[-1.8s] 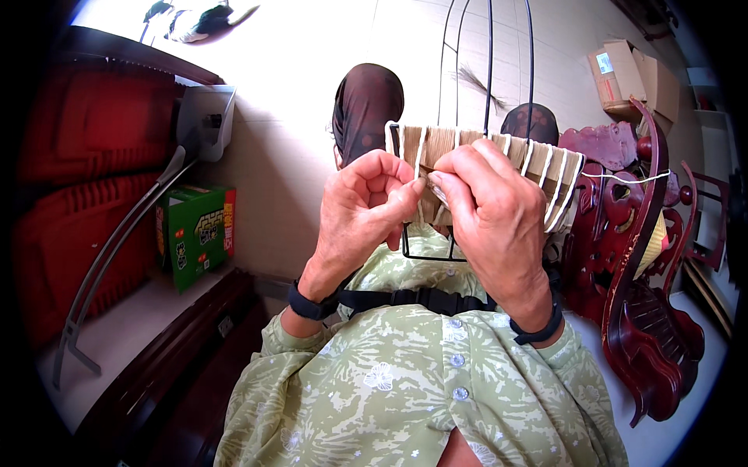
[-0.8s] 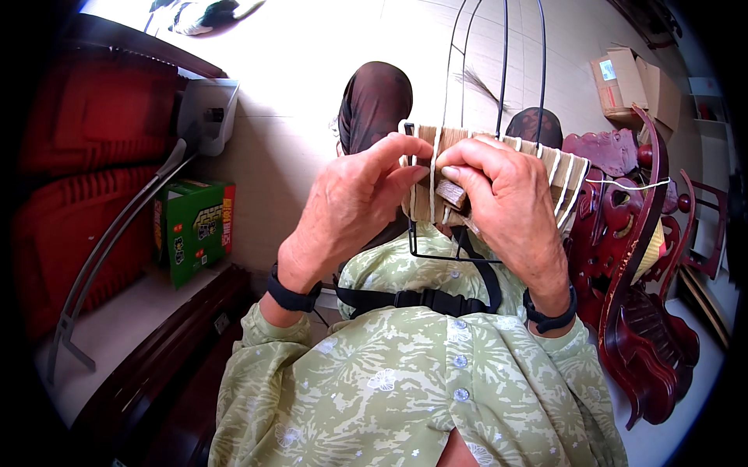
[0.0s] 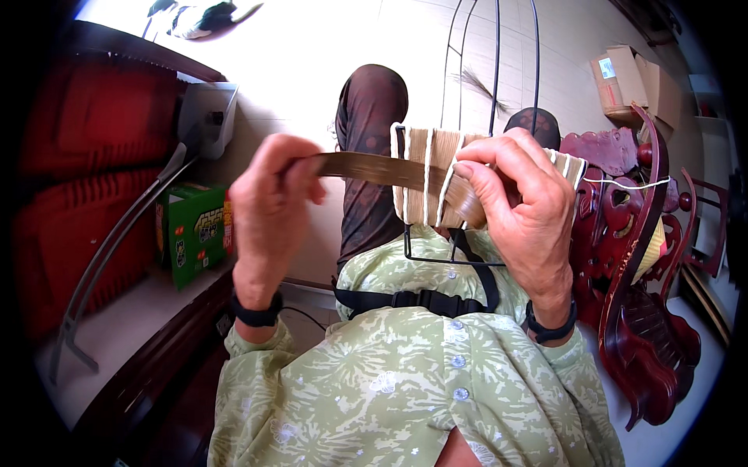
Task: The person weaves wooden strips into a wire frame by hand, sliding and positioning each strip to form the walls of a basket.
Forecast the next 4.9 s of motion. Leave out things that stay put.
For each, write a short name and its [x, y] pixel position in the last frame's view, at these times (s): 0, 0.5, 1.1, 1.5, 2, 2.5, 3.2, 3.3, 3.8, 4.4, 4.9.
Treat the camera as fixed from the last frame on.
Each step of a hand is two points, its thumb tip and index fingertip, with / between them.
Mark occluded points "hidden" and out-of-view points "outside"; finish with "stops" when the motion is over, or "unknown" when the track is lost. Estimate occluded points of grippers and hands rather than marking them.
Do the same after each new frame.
woven wire-frame basket: [485, 179] [472, 165] [470, 166] [463, 168] [476, 175] [476, 177] [474, 179] [473, 181] [479, 182] [474, 179] [473, 176]
dark brown wooden strip: [392, 172] [398, 243] [432, 179] [415, 183] [415, 179] [430, 202] [430, 201] [431, 200] [427, 201] [381, 175] [374, 158]
left hand: [310, 158]/[315, 154] [345, 224]/[346, 202] [417, 180]/[404, 179] [417, 179]/[412, 180] [404, 177]/[400, 180] [415, 192]/[405, 189] [387, 188]/[403, 170] [385, 175]/[403, 163] [407, 174]/[404, 176] [316, 167]/[311, 175] [277, 120]/[274, 123]
right hand: [464, 164]/[473, 157] [387, 240]/[382, 221] [438, 188]/[432, 177] [428, 174]/[431, 163] [434, 179]/[444, 175] [427, 174]/[435, 173] [420, 170]/[424, 173] [421, 169]/[424, 173] [414, 165]/[422, 172] [448, 168]/[450, 162] [498, 168]/[509, 162]

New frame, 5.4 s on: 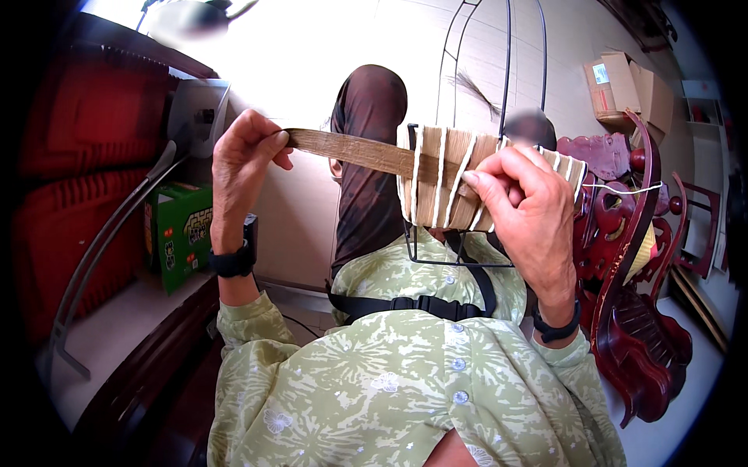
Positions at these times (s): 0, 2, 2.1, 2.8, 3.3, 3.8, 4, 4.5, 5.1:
woven wire-frame basket: [485, 181] [473, 182] [469, 180] [469, 187] [478, 191] [504, 194] [517, 202] [476, 228] [505, 237]
dark brown wooden strip: [380, 158] [420, 161] [417, 159] [413, 175] [433, 185] [471, 189] [494, 203] [542, 264] [541, 277]
left hand: [282, 131]/[279, 134] [364, 141]/[361, 139] [360, 140]/[356, 139] [299, 136]/[292, 139] [376, 113]/[388, 100] [446, 139]/[435, 155] [537, 174]/[508, 171] [595, 240]/[569, 228] [572, 253]/[563, 248]
right hand: [471, 178]/[487, 179] [488, 152]/[490, 134] [496, 152]/[499, 136] [545, 155]/[547, 154] [556, 158]/[555, 162] [583, 158]/[566, 170] [605, 163]/[583, 170] [568, 208]/[549, 207] [576, 259]/[582, 240]

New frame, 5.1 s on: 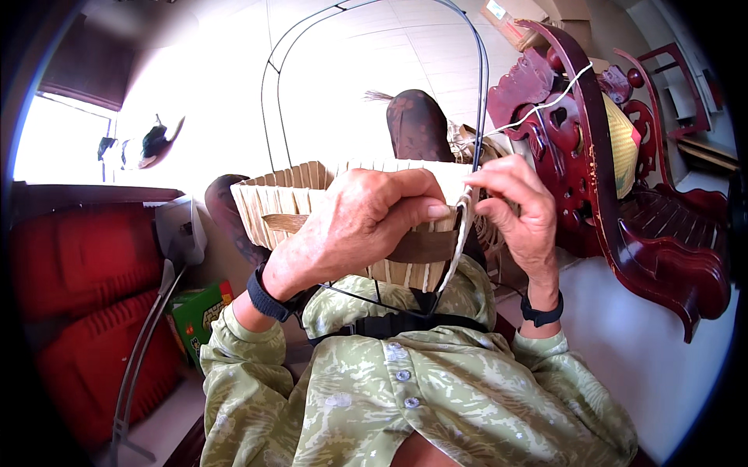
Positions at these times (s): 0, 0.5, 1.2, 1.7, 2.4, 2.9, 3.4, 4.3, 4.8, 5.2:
woven wire-frame basket: [356, 228] [361, 212] [361, 222] [363, 220] [332, 201] [340, 194] [356, 216] [359, 217] [363, 208] [355, 208]
dark brown wooden strip: [415, 246] [431, 267] [401, 234] [403, 238] [421, 233] [359, 262] [589, 179] [479, 267] [471, 240] [469, 231]
left hand: [436, 205]/[432, 205] [444, 231]/[442, 222] [393, 186]/[399, 182] [395, 190]/[396, 192] [400, 260]/[369, 244] [356, 159]/[348, 139] [394, 211]/[388, 176] [444, 244]/[425, 232] [427, 233]/[413, 224] [427, 237]/[413, 221]
right hand: [472, 205]/[473, 181] [457, 222]/[457, 206] [453, 219]/[453, 181] [440, 211]/[454, 196] [422, 244]/[453, 172] [377, 267]/[393, 198] [519, 293]/[531, 252] [502, 264]/[510, 259] [502, 241]/[523, 253] [497, 238]/[522, 246]

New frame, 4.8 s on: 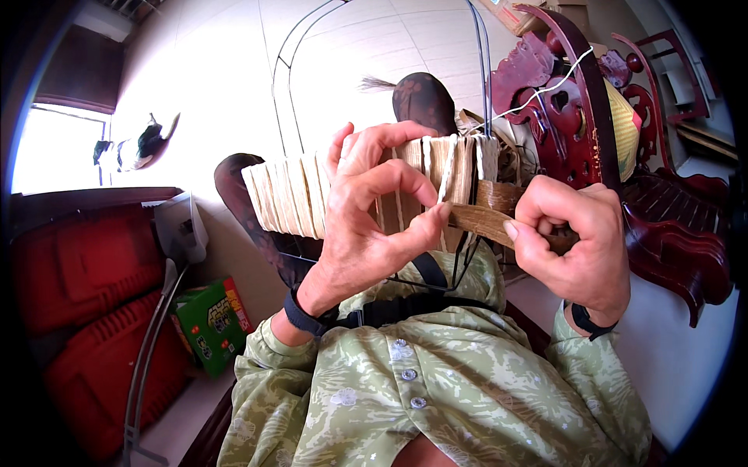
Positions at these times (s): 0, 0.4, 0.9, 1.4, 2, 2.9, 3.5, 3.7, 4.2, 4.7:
woven wire-frame basket: [372, 193] [364, 193] [355, 199] [353, 197] [341, 199] [352, 207] [354, 207] [349, 204] [351, 201] [345, 203]
dark brown wooden strip: [485, 222] [482, 212] [471, 203] [469, 198] [455, 162] [465, 176] [443, 213] [437, 204] [419, 193] [435, 205]
left hand: [439, 217]/[425, 208] [439, 220]/[424, 204] [437, 216]/[428, 199] [432, 190]/[422, 177] [407, 152]/[395, 150] [443, 224]/[428, 208] [423, 225]/[415, 216] [421, 217]/[411, 209] [414, 216]/[410, 206] [401, 188]/[396, 177]
right hand: [516, 222]/[538, 233] [511, 218]/[537, 226] [487, 207]/[508, 216] [486, 187]/[501, 175] [451, 181]/[435, 132] [461, 182]/[454, 170] [468, 213]/[474, 208] [460, 207]/[469, 204] [436, 200]/[456, 194] [446, 182]/[452, 173]

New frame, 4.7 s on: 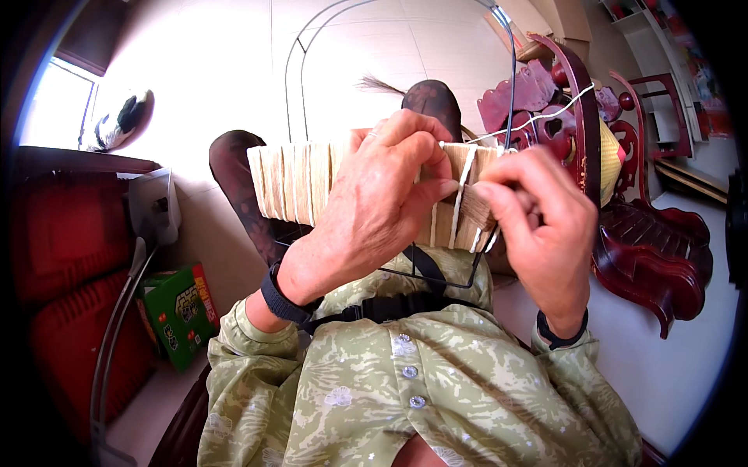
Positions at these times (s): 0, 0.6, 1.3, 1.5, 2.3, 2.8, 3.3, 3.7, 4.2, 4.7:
woven wire-frame basket: [376, 193] [373, 195] [422, 193] [431, 206] [412, 215] [406, 216] [402, 214] [393, 212] [387, 216] [397, 217]
dark brown wooden strip: [472, 204] [439, 196] [572, 190] [522, 239] [514, 288] [499, 232] [483, 235] [477, 235] stops
left hand: [435, 185]/[434, 173] [398, 159]/[403, 145] [439, 170]/[438, 153] [455, 175]/[452, 165] [489, 235]/[475, 220] [470, 230]/[456, 222] [456, 230]/[442, 226] [447, 212]/[452, 198] [451, 225]/[452, 214] [440, 224]/[450, 210]
right hand: [487, 185]/[496, 177] [452, 189]/[459, 181] [412, 295]/[414, 276] [378, 403]/[376, 396] [556, 339]/[548, 334] [520, 228]/[525, 226] [496, 226]/[511, 225] [496, 224]/[505, 225] [485, 235]/[499, 228] [482, 239]/[496, 233]

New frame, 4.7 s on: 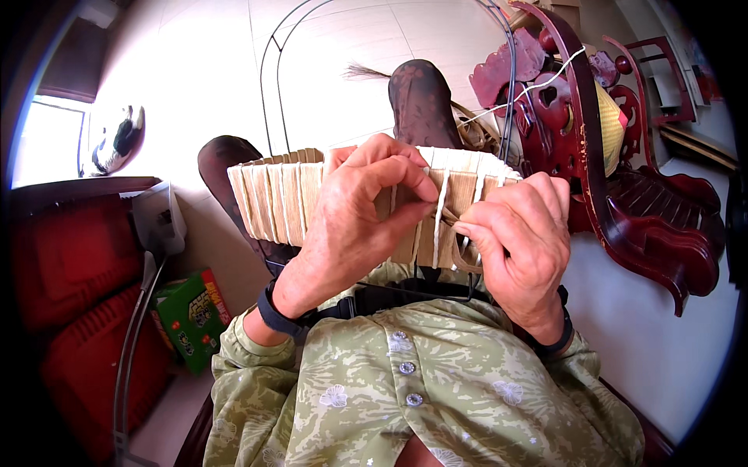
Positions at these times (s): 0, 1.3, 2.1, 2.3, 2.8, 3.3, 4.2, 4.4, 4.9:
dark brown wooden strip: [453, 223] [362, 225] [370, 193] [419, 218] [411, 203] [407, 201] [418, 207] [398, 226] [397, 200]
left hand: [418, 212]/[425, 197] [282, 250]/[273, 244] [398, 221]/[401, 170] [385, 215]/[391, 199] [367, 184]/[387, 168] [373, 192]/[363, 177] [402, 213]/[415, 195] [371, 230]/[365, 213] [351, 208]/[354, 204]
right hand: [463, 226]/[476, 219] [465, 142]/[456, 143] [446, 168]/[453, 154] [429, 210]/[455, 156] [421, 233]/[443, 205] [424, 226]/[440, 206] [450, 216]/[452, 205] [445, 225]/[447, 205] [451, 207]/[449, 193]

